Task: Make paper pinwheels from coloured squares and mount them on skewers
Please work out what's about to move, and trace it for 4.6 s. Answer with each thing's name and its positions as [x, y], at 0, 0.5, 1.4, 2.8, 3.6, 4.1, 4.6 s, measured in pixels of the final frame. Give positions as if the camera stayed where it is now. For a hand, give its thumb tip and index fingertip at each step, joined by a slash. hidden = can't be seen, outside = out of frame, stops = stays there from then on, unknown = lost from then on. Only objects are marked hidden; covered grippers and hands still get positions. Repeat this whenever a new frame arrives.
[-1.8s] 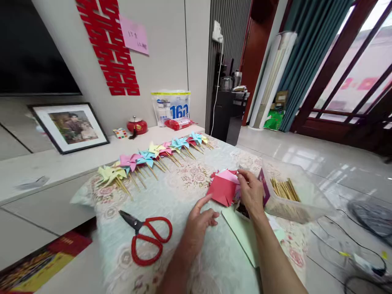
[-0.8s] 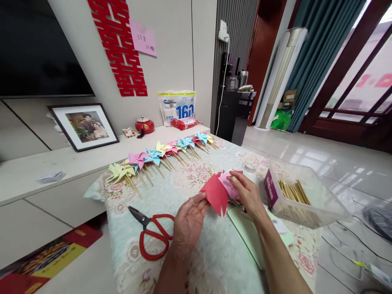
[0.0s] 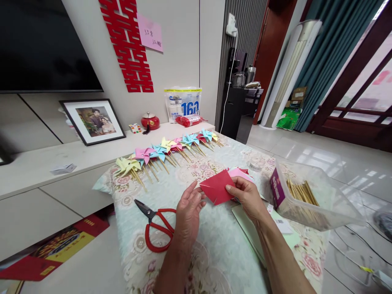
red paper square: [217, 187] [208, 200] [210, 201] [208, 203] [210, 208] [210, 209] [209, 213]
left hand: [200, 192]/[196, 182] [198, 209]/[203, 201] [201, 203]/[201, 196] [208, 216]/[212, 210] [202, 210]/[205, 207] [202, 210]/[200, 192] [200, 210]/[197, 190]
right hand: [225, 185]/[224, 183] [217, 202]/[214, 203] [218, 202]/[214, 193] [220, 202]/[219, 202] [215, 206]/[213, 196] [214, 203]/[213, 191] [215, 208]/[210, 192]

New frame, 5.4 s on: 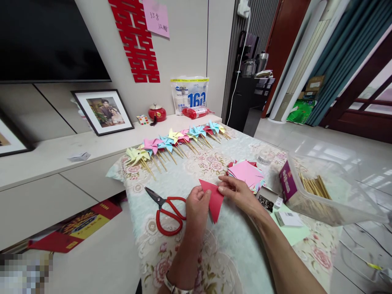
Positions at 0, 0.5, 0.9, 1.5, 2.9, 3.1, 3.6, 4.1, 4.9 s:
red paper square: [213, 198] [213, 195] [209, 186] [212, 187] [210, 191] [212, 192] [213, 195] stops
left hand: [213, 189]/[209, 187] [213, 192]/[209, 188] [212, 190]/[208, 189] [216, 194]/[208, 184] [206, 190]/[201, 185] [208, 190]/[204, 186] [209, 192]/[207, 188] stops
right hand: [218, 189]/[217, 178] [220, 186]/[216, 179] [217, 192]/[214, 192] [219, 190]/[223, 195] [225, 179]/[220, 176] [220, 184]/[218, 184] [219, 187]/[217, 185] [219, 187]/[222, 192] [220, 188]/[222, 193]

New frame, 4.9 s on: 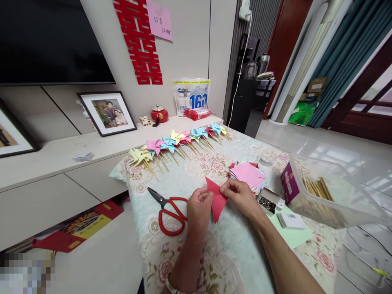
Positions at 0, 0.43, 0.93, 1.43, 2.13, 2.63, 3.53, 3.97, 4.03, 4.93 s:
right hand: [222, 189]/[224, 193] [218, 192]/[219, 192] [218, 192]/[220, 197] [219, 193]/[221, 197] [218, 194]/[218, 187] [216, 195]/[215, 182] [217, 194]/[217, 178] [217, 194]/[217, 178] [217, 194]/[217, 178] [225, 193]/[221, 192]

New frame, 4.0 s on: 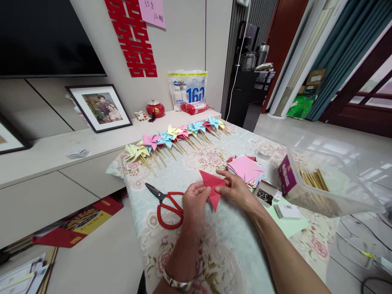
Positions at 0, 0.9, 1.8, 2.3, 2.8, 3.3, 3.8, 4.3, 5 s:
red paper square: [213, 187] [217, 194] [210, 187] [212, 189] [213, 193] [212, 195] stops
left hand: [212, 186]/[205, 184] [212, 187]/[212, 186] [211, 186]/[207, 184] [213, 189]/[211, 179] [216, 192]/[210, 186] [207, 196]/[211, 194] [210, 198]/[212, 197] [211, 199]/[211, 195] [203, 199]/[210, 194]
right hand: [215, 188]/[215, 173] [222, 187]/[218, 186] [215, 188]/[212, 178] [217, 189]/[213, 189] [219, 186]/[214, 186] [218, 188]/[212, 188] [219, 191]/[215, 192] [217, 197]/[215, 196] [214, 201]/[214, 196]

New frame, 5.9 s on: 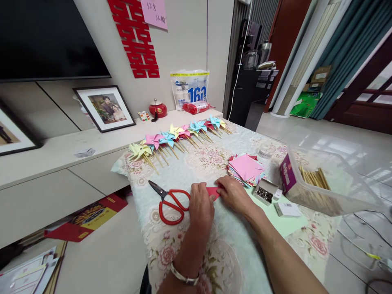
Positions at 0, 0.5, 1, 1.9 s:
left hand: [209, 195]/[208, 185] [201, 192]/[204, 180] [207, 198]/[206, 182] [209, 202]/[206, 189]
right hand: [220, 190]/[214, 187] [222, 189]/[215, 186] [218, 197]/[214, 190] [218, 200]/[216, 195]

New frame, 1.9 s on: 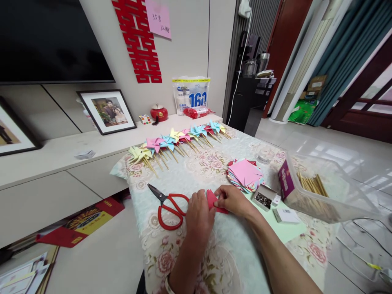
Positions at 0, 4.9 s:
red paper square: [213, 201] outside
left hand: [209, 207]/[206, 193] outside

